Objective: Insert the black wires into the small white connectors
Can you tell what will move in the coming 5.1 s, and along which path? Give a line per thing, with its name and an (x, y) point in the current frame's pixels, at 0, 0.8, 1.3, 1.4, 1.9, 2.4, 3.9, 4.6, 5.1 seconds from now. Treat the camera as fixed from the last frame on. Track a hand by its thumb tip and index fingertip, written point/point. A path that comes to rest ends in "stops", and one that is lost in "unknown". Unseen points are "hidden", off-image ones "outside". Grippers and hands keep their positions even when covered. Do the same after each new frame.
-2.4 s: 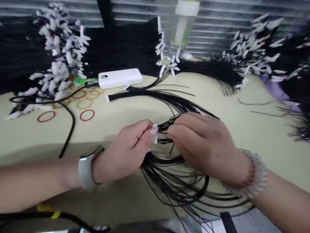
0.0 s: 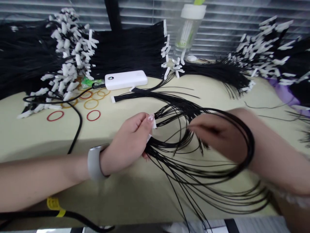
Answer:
black wire bundle with white connectors: (185, 152) (181, 161) (180, 161) (181, 160) (180, 165) (180, 168) (188, 154) (184, 153) (186, 156)
left hand: (155, 115)/(152, 133) (157, 119)/(154, 141) (158, 120)/(154, 141) (158, 120)/(154, 141) (163, 127)/(156, 146) (164, 127)/(156, 144) (157, 118)/(152, 135) (159, 119)/(153, 134) (161, 122)/(154, 135)
right hand: (195, 130)/(195, 135) (187, 131)/(184, 134) (189, 133)/(185, 135) (189, 135)/(185, 135) (183, 138)/(181, 142) (182, 139)/(180, 144) (196, 130)/(219, 133) (162, 154)/(167, 163) (165, 157)/(176, 167)

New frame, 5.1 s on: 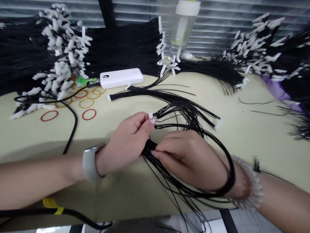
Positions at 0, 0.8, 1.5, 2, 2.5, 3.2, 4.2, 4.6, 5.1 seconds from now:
black wire bundle with white connectors: (181, 151) (181, 153) (179, 155) (177, 156) (177, 157) (176, 158) (178, 143) stops
left hand: (157, 119)/(149, 132) (156, 119)/(149, 133) (154, 119)/(149, 138) (153, 119)/(149, 138) (155, 121)/(151, 138) (157, 122)/(152, 139) (146, 111)/(143, 128) stops
right hand: (161, 153)/(171, 162) (179, 148)/(185, 156) (205, 104)/(202, 98) (185, 122)/(183, 125) (179, 125)/(178, 130) (175, 127)/(178, 134) (187, 123)/(204, 120) (192, 142)/(223, 152) (180, 150)/(187, 157)

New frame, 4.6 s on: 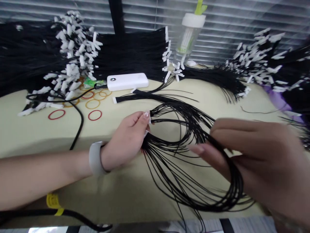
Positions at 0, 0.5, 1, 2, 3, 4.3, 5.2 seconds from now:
black wire bundle with white connectors: (182, 150) (181, 149) (182, 148) (182, 151) (184, 157) (179, 160) (181, 169)
left hand: (150, 113)/(149, 129) (151, 114)/(148, 131) (150, 113)/(149, 129) (154, 115)/(150, 132) (157, 121)/(154, 141) (157, 120)/(153, 142) (167, 135)/(158, 150)
right hand: (197, 148)/(227, 159) (183, 154)/(191, 162) unknown

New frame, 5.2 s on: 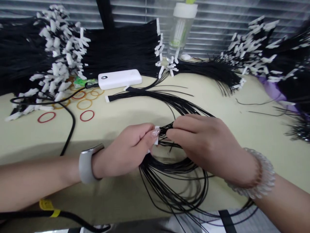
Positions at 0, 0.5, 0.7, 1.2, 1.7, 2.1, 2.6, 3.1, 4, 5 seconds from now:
black wire bundle with white connectors: (174, 166) (176, 168) (176, 168) (174, 163) (176, 158) (178, 152) (178, 150) (178, 159) (175, 164) (182, 159)
left hand: (159, 132)/(152, 148) (160, 135)/(151, 149) (161, 135)/(153, 150) (158, 127)/(151, 144) (153, 122)/(149, 139) (149, 115)/(145, 133) (149, 115)/(145, 133) (153, 124)/(149, 142) (158, 131)/(151, 147) (153, 123)/(148, 139)
right hand: (179, 134)/(179, 143) (185, 134)/(181, 143) (185, 135)/(179, 143) (183, 128)/(179, 131) (183, 135)/(188, 124) (173, 160)/(191, 168) (200, 122)/(200, 123) (213, 101)/(210, 96) (172, 134)/(174, 142) (182, 138)/(196, 123)

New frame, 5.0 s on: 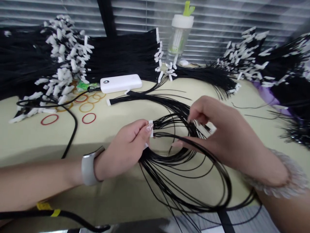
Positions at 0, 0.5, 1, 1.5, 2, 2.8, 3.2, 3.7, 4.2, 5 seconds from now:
black wire bundle with white connectors: (180, 159) (177, 153) (178, 152) (176, 157) (172, 161) (170, 163) (171, 167) (178, 154) stops
left hand: (153, 125)/(148, 141) (148, 118)/(144, 135) (149, 119)/(145, 136) (153, 126)/(149, 142) (153, 125)/(149, 143) (157, 128)/(151, 145) (156, 133)/(151, 147) (149, 118)/(146, 136) stops
right hand: (180, 140)/(193, 125) (164, 158)/(176, 170) (188, 147)/(189, 151) (222, 96)/(222, 77) (178, 135)/(175, 136) (177, 140)/(176, 144) (170, 142)/(175, 147) (181, 139)/(203, 143) (157, 157)/(173, 168) (176, 152)/(182, 160)

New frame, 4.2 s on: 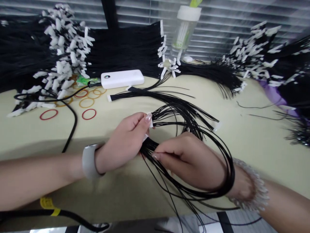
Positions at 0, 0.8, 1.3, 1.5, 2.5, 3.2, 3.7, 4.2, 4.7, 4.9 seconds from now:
black wire bundle with white connectors: (180, 153) (181, 153) (178, 156) (178, 158) (177, 159) (175, 164) (175, 160) (179, 154) stops
left hand: (153, 116)/(147, 134) (153, 117)/(147, 134) (155, 122)/(149, 138) (156, 124)/(150, 139) (157, 126)/(151, 141) (158, 131)/(152, 147) (155, 125)/(150, 141) (150, 115)/(147, 133) stops
right hand: (159, 156)/(176, 168) (179, 151)/(185, 160) (232, 86)/(233, 68) (184, 126)/(184, 129) (179, 127)/(185, 138) (168, 136)/(168, 140) (177, 134)/(181, 134) (176, 169)/(196, 178) (163, 162)/(175, 174) (161, 160)/(172, 172)

